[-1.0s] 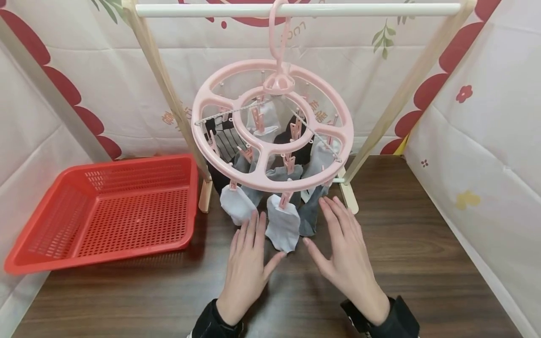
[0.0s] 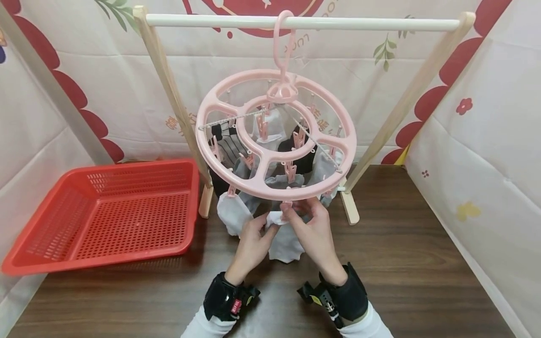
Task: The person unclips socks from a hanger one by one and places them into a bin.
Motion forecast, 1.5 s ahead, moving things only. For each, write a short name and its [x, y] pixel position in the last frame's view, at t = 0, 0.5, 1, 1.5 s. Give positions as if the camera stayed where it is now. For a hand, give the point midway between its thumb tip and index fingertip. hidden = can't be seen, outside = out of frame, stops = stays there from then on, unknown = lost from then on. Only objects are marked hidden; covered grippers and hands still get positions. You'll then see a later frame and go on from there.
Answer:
white sock: [285, 239] [283, 240] [287, 250] [276, 253]
left hand: [288, 222] [289, 228] [290, 242] [280, 245]
right hand: [294, 201] [299, 197] [306, 198] [304, 217]

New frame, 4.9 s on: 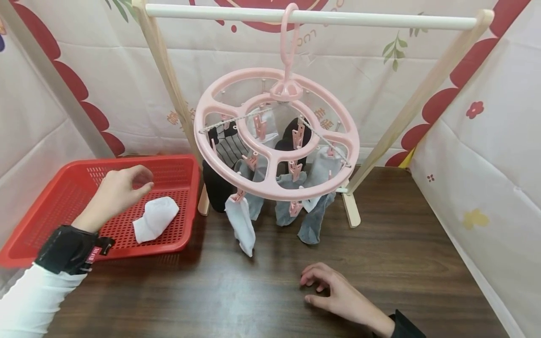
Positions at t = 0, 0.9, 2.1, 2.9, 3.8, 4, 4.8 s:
white sock: [241, 223] [241, 223] [241, 223] [241, 223] [241, 223] [251, 234] [260, 231]
left hand: [161, 183] [198, 201] [219, 221] [237, 217] [251, 218] [256, 219] [264, 222]
right hand: [312, 292] [303, 272] [274, 223] [263, 197] [255, 194] [257, 199] [263, 200]

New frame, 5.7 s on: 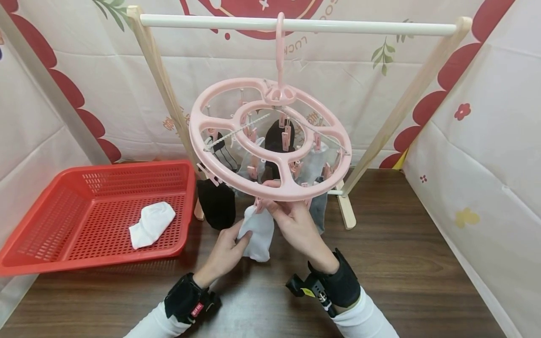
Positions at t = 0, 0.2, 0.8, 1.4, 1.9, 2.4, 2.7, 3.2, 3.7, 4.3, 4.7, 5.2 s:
white sock: [257, 233] [256, 235] [252, 238] [239, 244] [227, 232] [205, 209] [191, 194] [168, 181] [143, 174] [142, 189] [148, 213] [148, 213]
left hand: [263, 229] [261, 228] [256, 232] [242, 238] [231, 229] [210, 207] [195, 193] [172, 182] [145, 174] [141, 166] [150, 170] [170, 180]
right hand: [268, 194] [271, 193] [276, 189] [278, 203] [276, 215] [280, 219] [284, 223] [294, 226] [299, 229] [302, 231] stops

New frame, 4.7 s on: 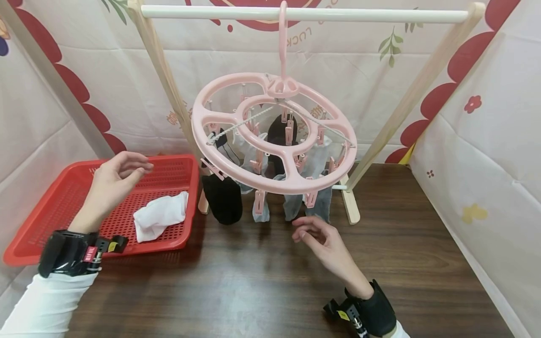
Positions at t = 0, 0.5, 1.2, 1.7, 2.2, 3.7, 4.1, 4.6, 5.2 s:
left hand: [154, 165] [173, 174] [192, 189] [207, 200] [222, 212] [258, 243] [266, 249] [274, 250] [293, 226]
right hand: [306, 228] [309, 228] [328, 216] [342, 201] [351, 187] [339, 163] [341, 172] [339, 186] [332, 191]

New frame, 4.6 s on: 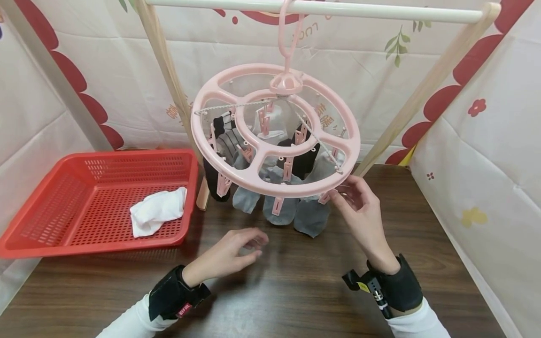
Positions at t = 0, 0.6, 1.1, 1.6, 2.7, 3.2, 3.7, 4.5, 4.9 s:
gray sock: [311, 216] [311, 216] [304, 228] [302, 240] [298, 245] [292, 248] [277, 238] [226, 217] [208, 208]
left hand: [274, 248] [294, 225] [306, 232] [301, 237] [298, 245] [290, 246] [274, 238] [230, 211] [211, 201]
right hand: [342, 186] [335, 191] [330, 193] [322, 198] [320, 200] [321, 197] stops

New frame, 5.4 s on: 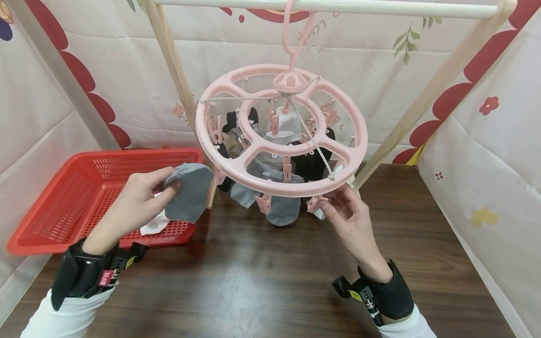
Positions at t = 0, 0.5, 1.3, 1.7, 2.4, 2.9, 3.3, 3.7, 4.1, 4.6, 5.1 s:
gray sock: [188, 192] [168, 181] [163, 204] stops
left hand: [188, 187] [168, 174] [160, 169] [177, 176] [199, 189] [209, 195] [218, 202] [224, 209] [233, 219] [242, 227] [247, 232]
right hand: [330, 193] [328, 194] [329, 194] [331, 197] [354, 196] [372, 177] [366, 155] [355, 144] [351, 143] [352, 158] [353, 167]

